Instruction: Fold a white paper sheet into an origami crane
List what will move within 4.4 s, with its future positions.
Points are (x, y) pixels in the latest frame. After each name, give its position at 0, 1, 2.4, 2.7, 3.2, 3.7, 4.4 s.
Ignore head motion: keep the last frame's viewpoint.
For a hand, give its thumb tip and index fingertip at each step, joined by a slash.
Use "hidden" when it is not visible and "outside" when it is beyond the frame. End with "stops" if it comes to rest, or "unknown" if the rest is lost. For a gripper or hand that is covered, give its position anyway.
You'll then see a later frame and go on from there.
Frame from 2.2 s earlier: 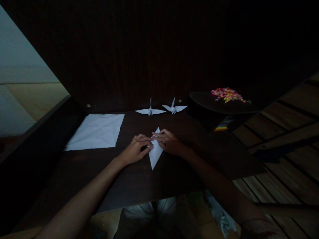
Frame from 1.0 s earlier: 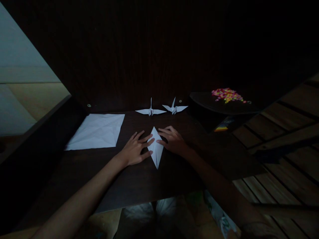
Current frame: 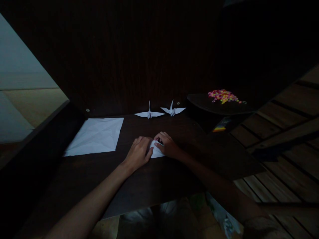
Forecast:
left hand: (152, 148)/(154, 142) (153, 149)/(155, 147) (148, 146)/(151, 141) (150, 149)/(152, 143) (148, 153)/(149, 146) (148, 153)/(149, 146) (148, 160)/(150, 146)
right hand: (156, 143)/(154, 142) (159, 147)/(155, 150) (154, 154)/(153, 153) (154, 156)/(151, 146) (156, 156)/(152, 148) (155, 153)/(152, 149) (158, 161)/(152, 147)

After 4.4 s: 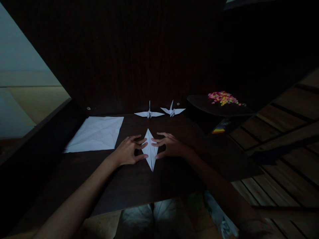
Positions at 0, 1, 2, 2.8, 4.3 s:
white folded origami paper: (150, 149) (150, 148) (149, 147) (150, 147) (146, 142)
left hand: (146, 159)/(148, 145) (147, 152)/(149, 146) (149, 150)/(152, 143) (150, 152)/(154, 146) (146, 153)/(150, 147)
right hand: (156, 160)/(151, 146) (153, 151)/(152, 142) (151, 148)/(149, 141) (152, 149)/(151, 137) (153, 148)/(149, 145)

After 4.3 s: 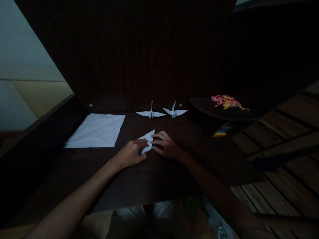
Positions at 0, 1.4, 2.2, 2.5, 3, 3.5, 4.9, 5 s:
white folded origami paper: (147, 142) (140, 133) (154, 144) (155, 145) (155, 145) (153, 148) (158, 150) (159, 149)
left hand: (147, 153)/(150, 147) (139, 134)/(139, 128) (149, 138)/(151, 142) (151, 141)/(155, 142) (155, 145)/(157, 140) (156, 147)/(155, 143) (159, 151)/(160, 148) (159, 151)/(159, 148)
right hand: (154, 148)/(150, 145) (159, 136)/(158, 128) (154, 141)/(154, 137) (153, 141)/(154, 137) (154, 137)/(155, 139) (152, 140)/(155, 138) (157, 136)/(158, 139) (158, 135)/(158, 138)

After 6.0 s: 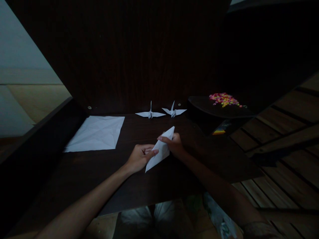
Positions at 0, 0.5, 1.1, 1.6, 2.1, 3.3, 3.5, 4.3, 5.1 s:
white folded origami paper: (160, 149) (158, 147) (159, 143) (157, 147) (158, 151) (149, 154) (149, 149) (151, 150) (152, 150)
left hand: (161, 152)/(162, 150) (158, 149)/(159, 147) (156, 148)/(157, 148) (157, 147)/(156, 149) (160, 149)/(158, 151) (147, 145)/(142, 152) (145, 142)/(143, 145) (150, 149)/(154, 147) (144, 150)/(154, 146)
right hand: (158, 138)/(161, 140) (156, 138)/(158, 139) (157, 137)/(158, 136) (154, 140)/(155, 140) (155, 138)/(155, 140) (153, 146)/(152, 147) (154, 144)/(152, 145) (155, 146)/(153, 145) (156, 143)/(154, 146)

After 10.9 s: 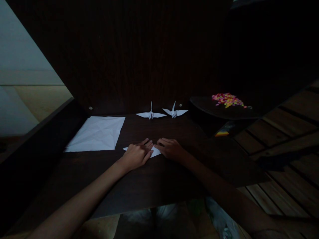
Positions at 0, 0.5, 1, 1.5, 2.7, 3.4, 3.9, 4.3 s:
right hand: (159, 149)/(154, 147) (160, 148)/(156, 149) (160, 148)/(157, 149) (161, 147)/(157, 148) (157, 152)/(158, 149) stops

